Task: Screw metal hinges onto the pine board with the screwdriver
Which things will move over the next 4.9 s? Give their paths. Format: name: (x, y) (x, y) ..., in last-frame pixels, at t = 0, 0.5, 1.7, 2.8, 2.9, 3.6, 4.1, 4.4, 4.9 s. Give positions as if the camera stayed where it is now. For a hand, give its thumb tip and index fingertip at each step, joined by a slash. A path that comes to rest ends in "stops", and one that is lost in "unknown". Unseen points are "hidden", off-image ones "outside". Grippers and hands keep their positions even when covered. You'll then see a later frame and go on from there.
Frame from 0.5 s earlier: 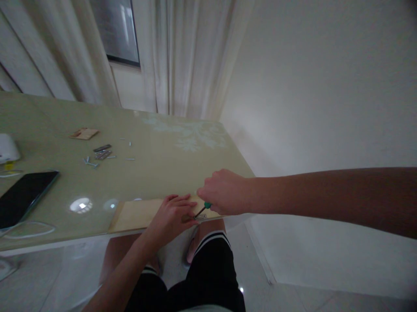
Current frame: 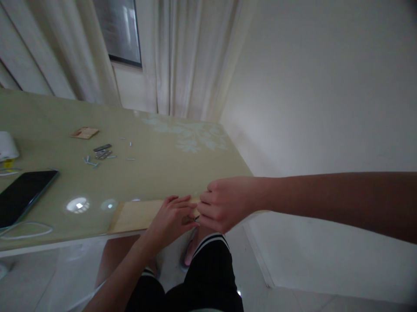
green-handled screwdriver: (197, 217) (208, 207) (208, 208) (208, 210) (209, 208) (221, 179) (224, 183) (230, 242) (222, 243)
long pine board: (187, 210) (187, 210) (187, 210) (187, 210) (187, 210) (198, 212) stops
left hand: (194, 221)/(193, 222) (194, 223)/(195, 221) (193, 223)/(191, 222) (194, 222)/(193, 220) (193, 222)/(193, 220) (199, 223)/(204, 218) (199, 222)/(203, 219) stops
right hand: (203, 214)/(210, 215) (208, 211)/(213, 200) (211, 209)/(213, 203) (210, 203)/(206, 203) (215, 195)/(214, 199) (219, 182)/(219, 187) (223, 188)/(221, 190) (229, 247)/(228, 245) (222, 248)/(220, 246)

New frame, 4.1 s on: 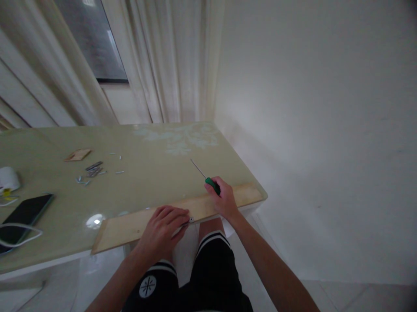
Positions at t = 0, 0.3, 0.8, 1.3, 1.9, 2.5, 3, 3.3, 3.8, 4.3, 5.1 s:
green-handled screwdriver: (208, 180) (220, 240) (216, 242) (215, 244) (208, 251) (205, 265) (214, 259) (205, 264) (215, 260) (203, 264) (223, 237)
left hand: (186, 224)/(190, 220) (182, 228)/(187, 223) (180, 228)/(188, 223) (178, 229)/(184, 228) (176, 238)/(175, 234) (136, 196)/(137, 194) (120, 173)/(122, 174) (125, 170)/(128, 173) (184, 215)/(187, 219) (188, 217)/(191, 223) (187, 217)/(191, 220)
right hand: (206, 185)/(207, 188) (219, 244)/(218, 243) (215, 246)/(215, 244) (214, 248)/(215, 251) (205, 256)/(207, 260) (204, 271)/(206, 270) (213, 264)/(213, 262) (204, 270)/(206, 270) (212, 264)/(214, 265) (202, 268)/(204, 270) (216, 243)/(215, 236)

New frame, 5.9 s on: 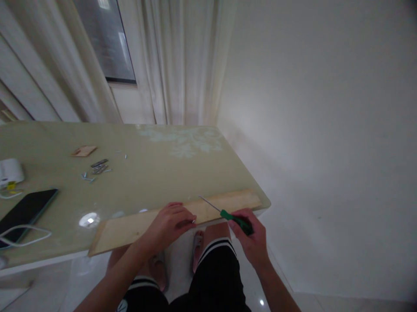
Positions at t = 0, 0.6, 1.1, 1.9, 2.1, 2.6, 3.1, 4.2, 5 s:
green-handled screwdriver: (226, 215) (222, 207) (208, 203) (194, 199) (194, 200) (195, 200) (188, 204) (193, 201) (198, 201)
right hand: (232, 220)/(234, 217) (222, 204)/(228, 197) (200, 206)/(201, 194) (190, 206)/(184, 195) (186, 207)/(185, 194) (190, 210)/(177, 186) (187, 213)/(171, 194) (191, 206)/(182, 191) (191, 211)/(197, 197)

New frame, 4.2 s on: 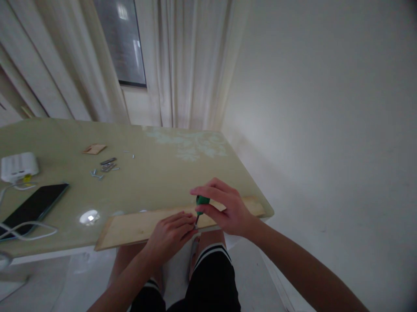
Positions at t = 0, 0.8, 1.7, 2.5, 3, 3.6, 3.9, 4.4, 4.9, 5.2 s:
green-handled screwdriver: (201, 203) (205, 203) (205, 208) (209, 207) (208, 209) (211, 209) (191, 222) (205, 210) (196, 217) (208, 212)
right hand: (199, 207)/(191, 193) (198, 212)/(204, 199) (201, 205)/(208, 191) (208, 217)/(218, 203) (212, 219)/(216, 205) (214, 216)/(213, 206) (198, 217)/(206, 215) (208, 210)/(208, 207) (202, 212)/(207, 209) (210, 218)/(207, 206)

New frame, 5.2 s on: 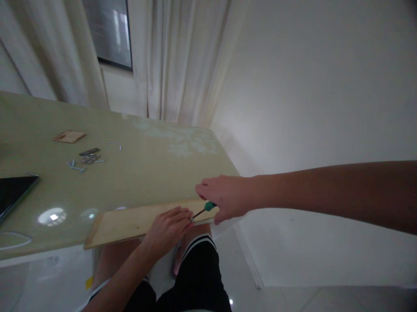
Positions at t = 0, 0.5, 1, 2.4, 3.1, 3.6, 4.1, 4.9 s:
green-handled screwdriver: (208, 206) (208, 203) (212, 203) (194, 216) (204, 204) (201, 209) (205, 204) hidden
right hand: (211, 212)/(207, 200) (212, 209)/(209, 197) (211, 214)/(221, 202) (208, 206)/(206, 208) (206, 214)/(210, 201) (208, 208)/(205, 200) (209, 212)/(211, 205) (209, 210)/(208, 215)

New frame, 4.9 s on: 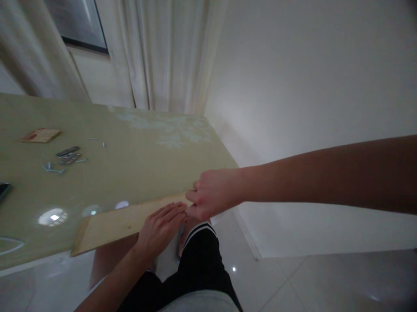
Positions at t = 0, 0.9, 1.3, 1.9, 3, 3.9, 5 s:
green-handled screwdriver: hidden (193, 204) (200, 197) (199, 191) (204, 191) stops
long pine board: (167, 211) (168, 211) (171, 211) (169, 210) (176, 209) stops
right hand: (201, 205)/(201, 209) (198, 205)/(196, 202) (199, 206)/(207, 197) (189, 178)/(185, 192) (194, 193)/(195, 180) (196, 196)/(199, 179) (202, 200)/(195, 180)

